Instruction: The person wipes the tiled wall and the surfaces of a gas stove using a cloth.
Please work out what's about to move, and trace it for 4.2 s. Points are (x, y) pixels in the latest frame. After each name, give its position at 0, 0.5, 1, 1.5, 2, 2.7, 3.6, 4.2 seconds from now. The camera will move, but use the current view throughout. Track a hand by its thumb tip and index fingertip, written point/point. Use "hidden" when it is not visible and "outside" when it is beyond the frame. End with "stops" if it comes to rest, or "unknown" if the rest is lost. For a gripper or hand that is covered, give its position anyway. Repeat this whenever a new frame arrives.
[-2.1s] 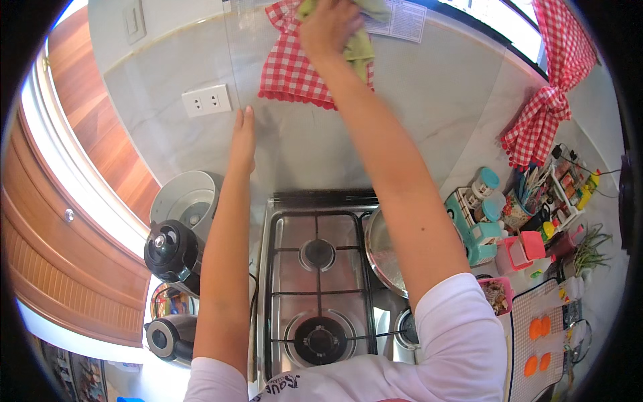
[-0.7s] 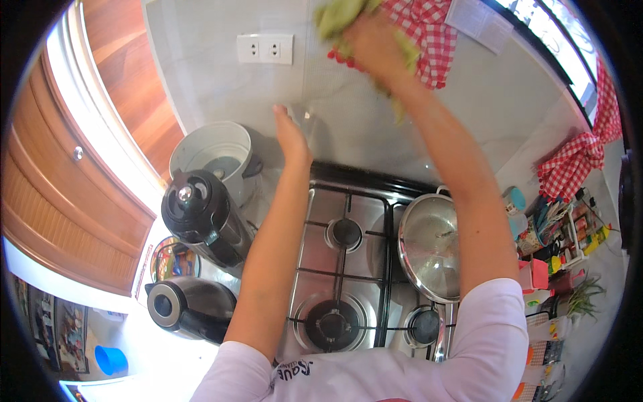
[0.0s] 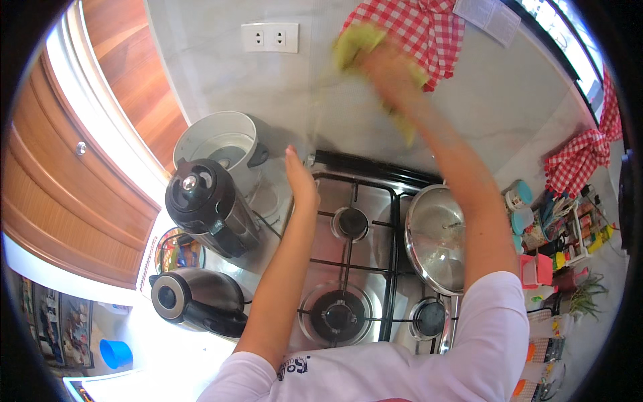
yellow-green cloth: (374, 58) (384, 142) (396, 112) (403, 44) (336, 87) (381, 70) (483, 84) (524, 90)
left hand: (288, 150)/(292, 145) (315, 164)/(308, 161) (307, 166)/(304, 162) (313, 175)/(310, 171) (305, 176)/(302, 172) unknown
right hand: (371, 72)/(363, 64) (381, 146)/(376, 144) (364, 115)/(357, 108) (358, 18)/(356, 8) (334, 94)/(329, 90) (387, 85)/(385, 75) (481, 63)/(500, 68) (527, 64)/(539, 67)

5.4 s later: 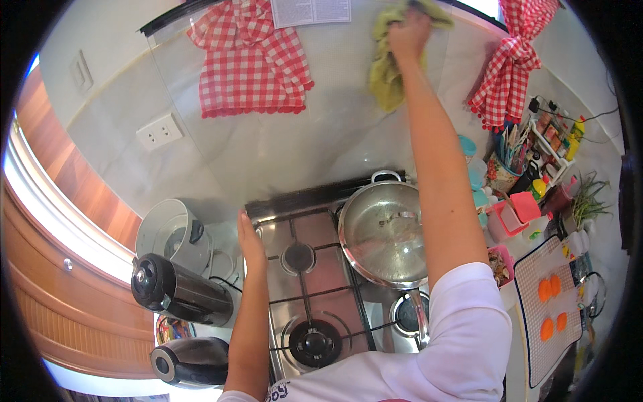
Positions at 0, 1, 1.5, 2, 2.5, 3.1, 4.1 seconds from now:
yellow-green cloth: (397, 50) (348, 132) (341, 106) (318, 176) (279, 197) (309, 186) (279, 89)
left hand: (246, 215)/(246, 210) (291, 265)/(278, 250) (292, 284)/(276, 267) (296, 280)/(281, 262) (298, 283)/(283, 266) (285, 287)/(268, 271) (297, 299)/(282, 282)
right hand: (388, 24)/(398, 11) (338, 117)/(355, 115) (325, 100)/(345, 92) (315, 168)/(318, 169) (285, 182)/(299, 180) (308, 173)/(318, 174) (217, 98)/(219, 85)

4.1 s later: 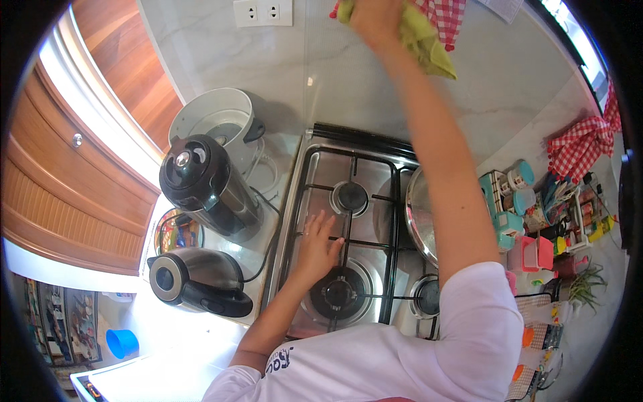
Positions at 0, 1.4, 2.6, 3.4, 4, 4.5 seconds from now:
yellow-green cloth: (412, 32) (419, 321) (326, 326) (303, 331) (339, 398) (455, 238)
steel pan with lid: (427, 216) (435, 209) (351, 190) (352, 200) stops
left hand: (337, 240)/(328, 217) (436, 302)/(434, 308) (342, 318)/(332, 302) (316, 317)/(308, 314) outside/(287, 390) (471, 267)/(460, 238)
right hand: (344, 7)/outside (473, 167)/(470, 168) (381, 124)/(380, 130) (398, 133)/(398, 131) (438, 331)/(416, 322) (466, 236)/(452, 223)

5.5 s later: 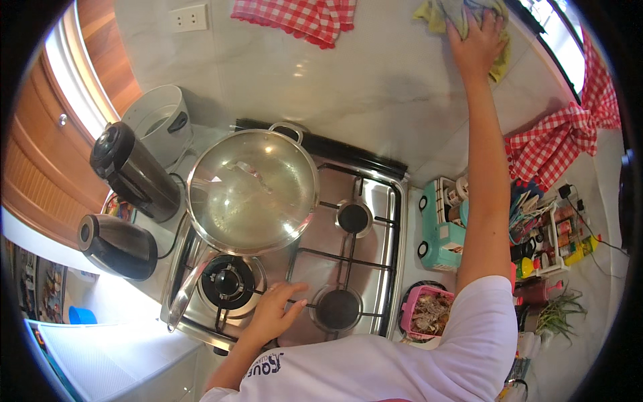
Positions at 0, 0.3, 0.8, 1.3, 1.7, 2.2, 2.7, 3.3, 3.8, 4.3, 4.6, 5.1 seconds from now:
yellow-green cloth: (470, 25) (394, 148) (448, 92) (496, 41) (471, 27) (388, 148) (378, 156) (365, 168) (335, 158) (358, 167) (330, 158) (364, 169)
left hand: (304, 304)/(303, 286) (315, 302)/(313, 278) (323, 304)/(322, 281) (314, 301)/(312, 278) (331, 312)/(331, 290) (327, 307)/(330, 285) (325, 304)/(328, 283) (317, 304)/(319, 283) (321, 302)/(323, 281) (312, 307)/(312, 287) (316, 305)/(316, 284) (317, 304)/(319, 284)
right hand: (440, 32)/(453, 13) (392, 152)/(388, 140) (429, 104)/(444, 86) (467, 20)/(499, 25) (463, 7)/(478, 0) (378, 159)/(376, 144) (368, 168)/(362, 156) (361, 173)/(367, 162) (326, 159)/(326, 143) (358, 162)/(359, 155) (329, 155)/(330, 146) (365, 163)/(368, 157)

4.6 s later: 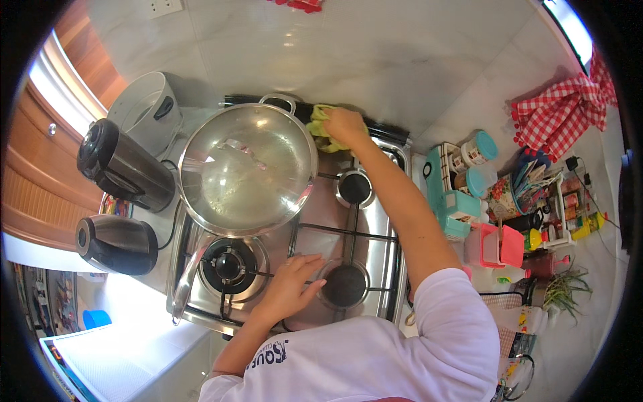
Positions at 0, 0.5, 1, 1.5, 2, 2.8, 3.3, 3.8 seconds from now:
yellow-green cloth: (330, 127) (366, 136) (394, 150) (403, 158) (405, 179) (402, 159) (402, 217) (404, 240)
left hand: (322, 284)/(322, 262) (324, 282)/(324, 261) (327, 285)/(328, 264) (329, 282)/(328, 261) (320, 285)/(317, 265) (321, 287)/(323, 283) (321, 284)/(322, 282) (320, 280)/(322, 277)
right hand: (328, 123)/(329, 114) (367, 130)/(369, 124) (396, 138)/(400, 138) (397, 157)/(407, 152) (402, 172)/(406, 170) (399, 156)/(407, 152) (400, 211)/(404, 206) (400, 238)/(405, 227)

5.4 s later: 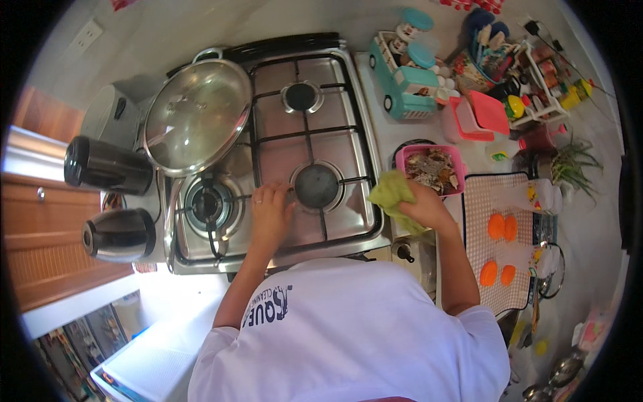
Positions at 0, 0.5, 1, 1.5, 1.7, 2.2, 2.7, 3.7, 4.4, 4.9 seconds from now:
yellow-green cloth: (396, 199) (367, 173) (367, 191) (381, 175) (334, 70) (281, 64) (290, 65) (344, 63) (337, 66) (349, 60)
black stove grate: (307, 133) (308, 133) (311, 153) (313, 164) stops
left hand: (290, 205)/(286, 186) (296, 188)/(287, 185) (301, 210)/(292, 208) (304, 224)/(295, 221) (307, 227)/(297, 223) (305, 234)/(298, 230) stops
right hand: (400, 207)/(397, 182) (364, 183)/(358, 172) (367, 205)/(365, 193) (380, 176)/(368, 159) (330, 71)/(330, 56) (275, 72)/(268, 70) (277, 72)/(272, 68) (339, 65)/(336, 59) (333, 62)/(336, 56) (347, 58)/(352, 52)

